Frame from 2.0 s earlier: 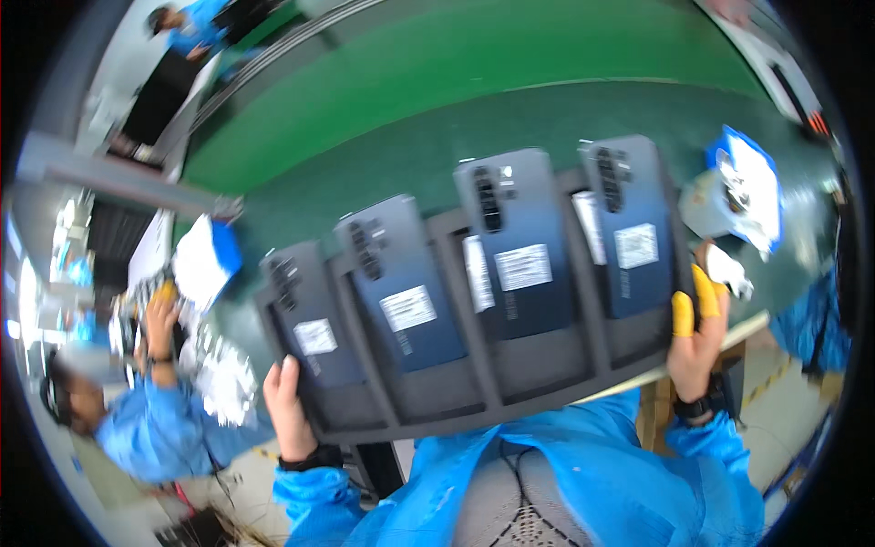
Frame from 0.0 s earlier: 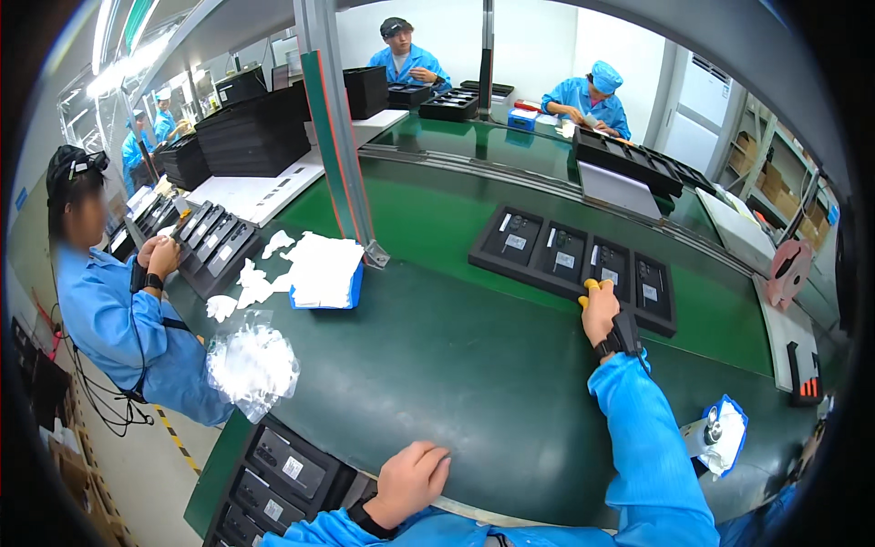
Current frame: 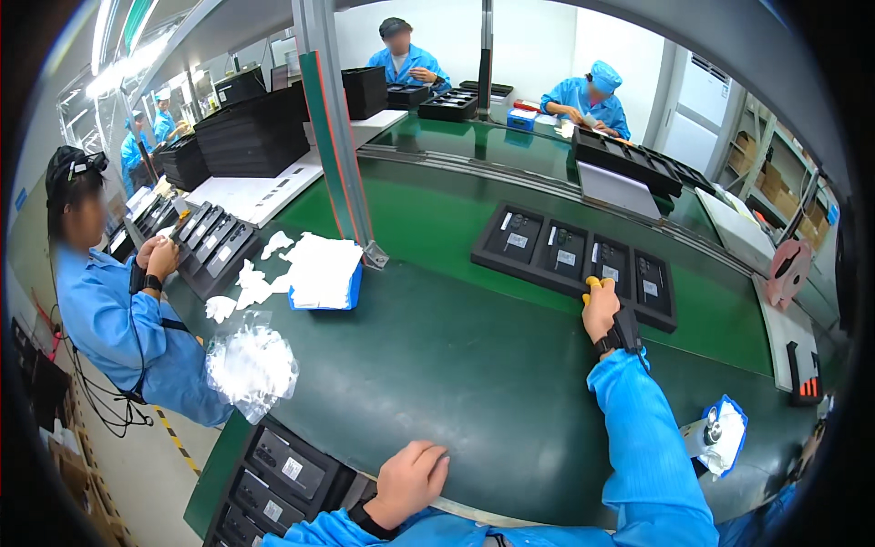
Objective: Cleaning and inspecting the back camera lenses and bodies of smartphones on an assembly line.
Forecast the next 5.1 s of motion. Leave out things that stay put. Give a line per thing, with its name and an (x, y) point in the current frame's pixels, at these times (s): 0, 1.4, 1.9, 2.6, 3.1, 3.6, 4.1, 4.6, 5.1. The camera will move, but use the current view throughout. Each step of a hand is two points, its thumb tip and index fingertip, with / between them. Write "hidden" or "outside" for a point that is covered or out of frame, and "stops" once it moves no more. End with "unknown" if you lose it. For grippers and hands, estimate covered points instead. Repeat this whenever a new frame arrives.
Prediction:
black foam tray loaded with phones: (574, 264) (622, 260) stops
black foam phone tray: (280, 492) (257, 504) (269, 526) (276, 536) (255, 457) (488, 438) (528, 427) (528, 437) (521, 436)
blue-grey smartphone: (291, 461) (268, 467) (295, 495) (285, 509) (294, 448) (590, 449) (598, 445) (610, 448) (605, 449)
blue-grey smartphone: (267, 502) (248, 507) (266, 530) outside (250, 481) (508, 447) (528, 433) (546, 440) (539, 442)
blue-grey smartphone: (242, 529) (236, 539) outside outside (217, 498) (448, 448) (499, 421) (529, 422) (519, 407)
blue-grey smartphone: hidden outside outside outside (184, 496) (327, 401) (361, 402) (401, 402) (399, 397)
left hand: (447, 461)/(443, 449) (321, 506)/(299, 509) (353, 543)/(330, 542) outside (163, 472)/(164, 478) (309, 356)/(293, 364) (387, 370)/(375, 346) (502, 459)/(494, 436) (522, 437)/(503, 438)
right hand: (589, 295)/(591, 283) (509, 347)/(498, 336) (337, 514)/(344, 468) outside/(311, 501) (379, 524)/(382, 471) (612, 495)/(630, 457) (618, 486)/(642, 464) (620, 474)/(642, 461) (615, 471)/(633, 457)

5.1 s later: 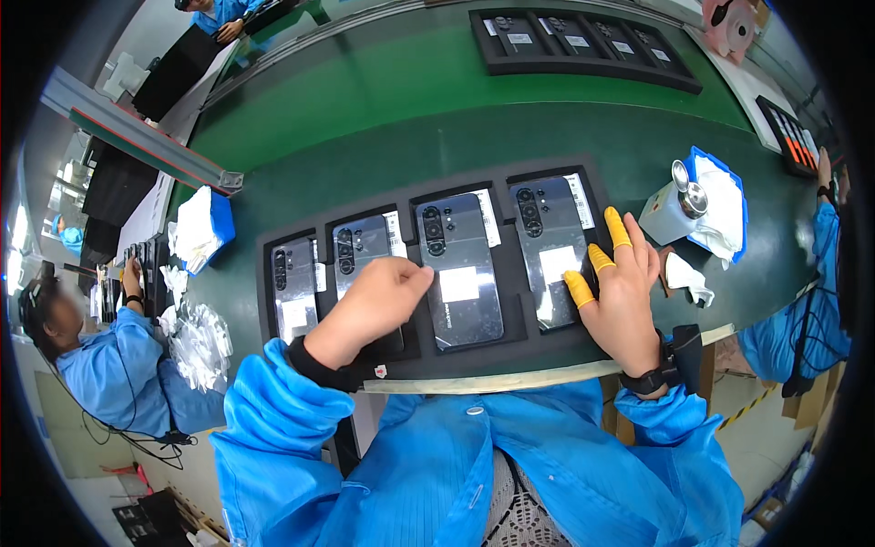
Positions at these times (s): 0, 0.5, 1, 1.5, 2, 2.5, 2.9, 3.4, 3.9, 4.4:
blue-grey smartphone: (554, 252) (526, 240) (525, 239) (532, 231) (532, 234) (563, 230) (560, 191) (551, 190) (559, 226) (558, 236)
blue-grey smartphone: (461, 271) (473, 272) (424, 244) (406, 230) (401, 239) (406, 236) (417, 221) (409, 228) (429, 258) (456, 261)
left hand: (430, 274)/(418, 283) (456, 262)/(436, 289) (401, 232)/(417, 213) (404, 221)/(420, 197) (406, 233)/(426, 207) (377, 235)/(401, 223) (374, 220)/(403, 205) (373, 223)/(404, 208) (432, 255)/(411, 235) (507, 340)/(440, 247)
right hand: (578, 278)/(598, 254) (518, 300)/(541, 257) (518, 300)/(542, 256) (529, 290)/(552, 248) (533, 286)/(555, 237) (616, 226)/(583, 207) (625, 188)/(590, 178) (625, 189)/(596, 178) (589, 264)/(587, 189) (580, 245)/(548, 219)

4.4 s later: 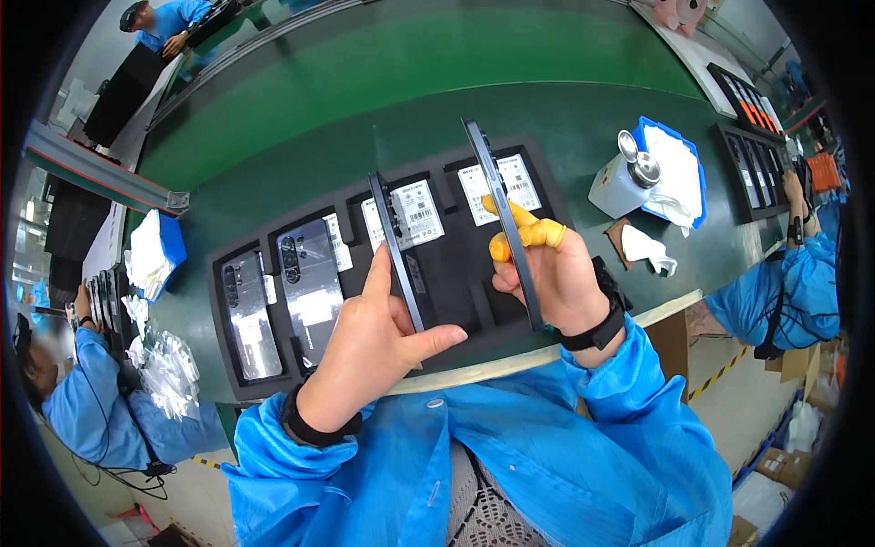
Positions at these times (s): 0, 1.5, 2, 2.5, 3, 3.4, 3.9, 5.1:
blue-grey smartphone: (503, 223) (520, 232) (495, 245) (500, 193) (486, 184) (490, 195) stops
blue-grey smartphone: (398, 260) (367, 260) (365, 257) (381, 232) (379, 222) stops
blue-grey smartphone: (312, 290) (312, 290) (312, 290) (312, 290) (312, 290) (312, 290) (279, 293) (269, 303)
blue-grey smartphone: (252, 315) (252, 315) (252, 315) (252, 315) (252, 315) (252, 315) (260, 308) (244, 332)
left hand: (460, 334)/(383, 246) (360, 269)/(348, 256) (351, 268)/(346, 251) (370, 229)/(370, 212) (288, 273)/(278, 245) (248, 331)/(240, 331) (240, 303)/(246, 326) (230, 319)/(256, 305)
right hand: (527, 229)/(491, 206) (523, 253)/(539, 224) (525, 255)/(524, 229) (519, 202)/(525, 157) (474, 242)/(460, 203) (374, 345)/(382, 307) (317, 362)/(318, 299) (310, 374)/(307, 303)

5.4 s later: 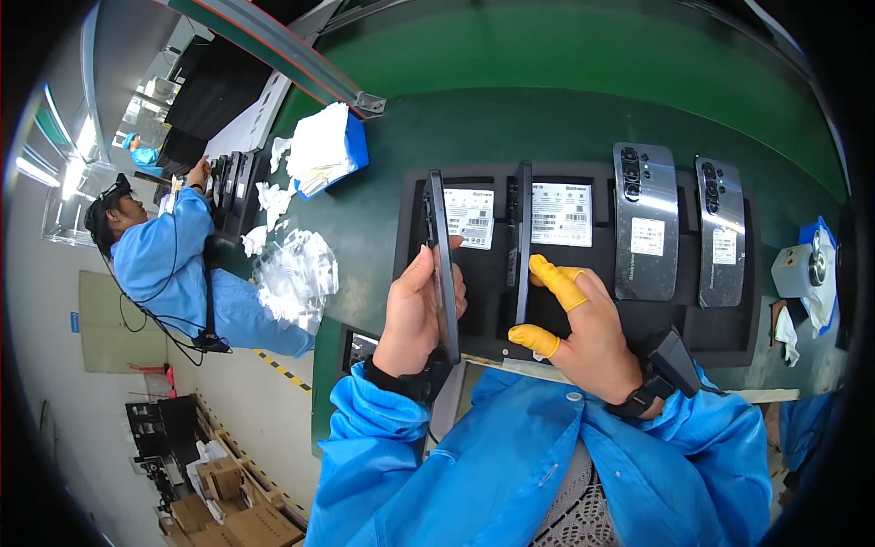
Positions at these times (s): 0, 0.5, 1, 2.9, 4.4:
blue-grey smartphone: (522, 249) (540, 254) (571, 221) (602, 247) (600, 262)
blue-grey smartphone: (442, 265) (464, 260) (458, 227) (479, 243) (440, 237)
left hand: (426, 243)/(458, 242) (426, 251)/(455, 246) (407, 230)/(437, 215) (517, 255)/(463, 221) (437, 255)/(415, 228)
right hand: (514, 338)/(535, 263) (553, 286)/(576, 223) (629, 191)/(590, 199) (619, 236)/(586, 226) (605, 291)/(620, 252)

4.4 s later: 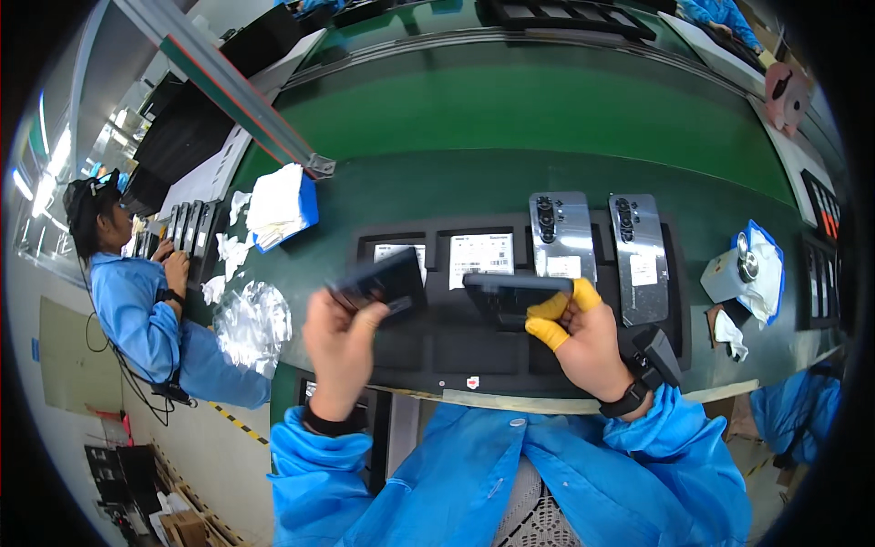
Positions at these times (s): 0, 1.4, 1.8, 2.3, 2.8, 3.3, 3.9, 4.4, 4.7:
blue-grey smartphone: (517, 297) (478, 252) stops
blue-grey smartphone: (379, 284) (395, 254) stops
clear protective film: hidden (394, 247) (394, 244) (425, 171) (450, 92) (380, 328) (459, 357) (496, 343) (504, 341)
clear protective film: hidden hidden (466, 253) (466, 253) (466, 253) (466, 253) (477, 250) (476, 224) (545, 97)
left hand: (378, 301)/(358, 278) (335, 330)/(321, 314) (342, 331)/(334, 317) (422, 325)/(394, 293) (416, 318)/(386, 287) (360, 335)/(356, 331) (450, 371)/(443, 369) (477, 349)/(471, 336) (481, 342)/(475, 332)
right hand: (529, 323)/(539, 288) (393, 320)/(389, 306) (377, 304)/(375, 298) (433, 107)/(427, 109) (441, 103)/(438, 105) (461, 329)/(454, 312) (460, 323)/(466, 310) (487, 221)/(486, 219) (541, 53)/(536, 58)

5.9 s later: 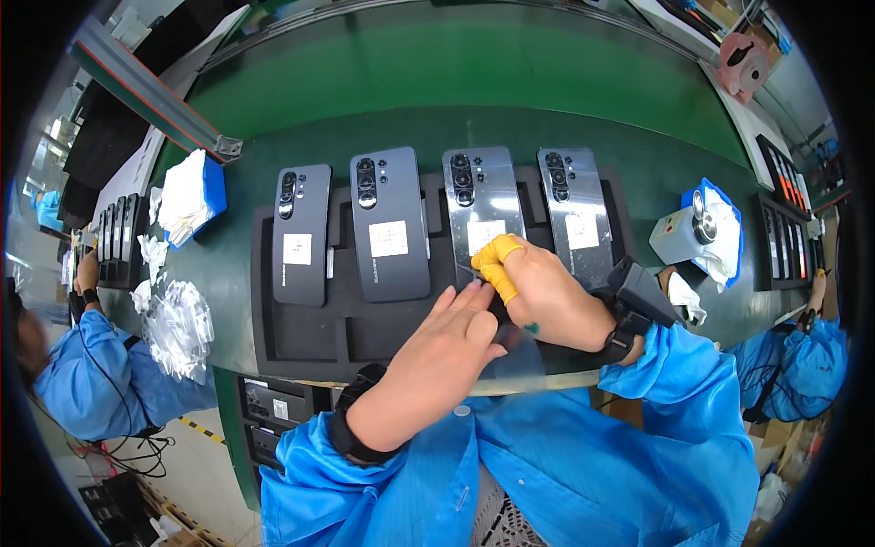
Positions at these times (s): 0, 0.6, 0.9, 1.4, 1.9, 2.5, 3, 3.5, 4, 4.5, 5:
blue-grey smartphone: (577, 219) (577, 219) (577, 219) (577, 219) (577, 219) (577, 219) (577, 219) (577, 219) (577, 219) (579, 221) (552, 223)
clear protective film: (513, 358) (517, 331) (533, 354) (569, 350) (577, 337) (577, 330) (601, 370) (669, 408) hidden hidden hidden
clear protective film: (513, 356) (519, 331) (536, 354) (575, 349) (581, 337) (579, 330) (607, 370) (670, 408) hidden hidden hidden
clear protective film: (485, 219) (535, 60) (588, 298) (602, 346) (599, 333) (601, 331) (636, 367) (675, 408) hidden hidden hidden
clear protective film: (577, 219) (577, 219) (577, 219) (565, 214) (619, 163) (581, 90) (601, 369) (668, 408) hidden hidden hidden
left hand: (499, 349)/(484, 328) (490, 339)/(479, 314) (508, 329)/(499, 301) (553, 343)/(544, 332) (570, 327)/(562, 314) (554, 312)/(554, 299) (579, 387)/(592, 339) (496, 378)/(510, 348) (477, 382)/(491, 349) (489, 378)/(500, 345) (466, 386)/(474, 355)
right hand: (500, 279)/(488, 261) (563, 19)/(557, 17) (575, 289)/(542, 282) (570, 295)/(569, 278) (662, 128)/(656, 125) (634, 185)/(634, 177) (645, 369)/(642, 343) (696, 401)/(697, 400) (669, 383)/(667, 375) (592, 277)/(619, 242) (566, 277)/(584, 236)

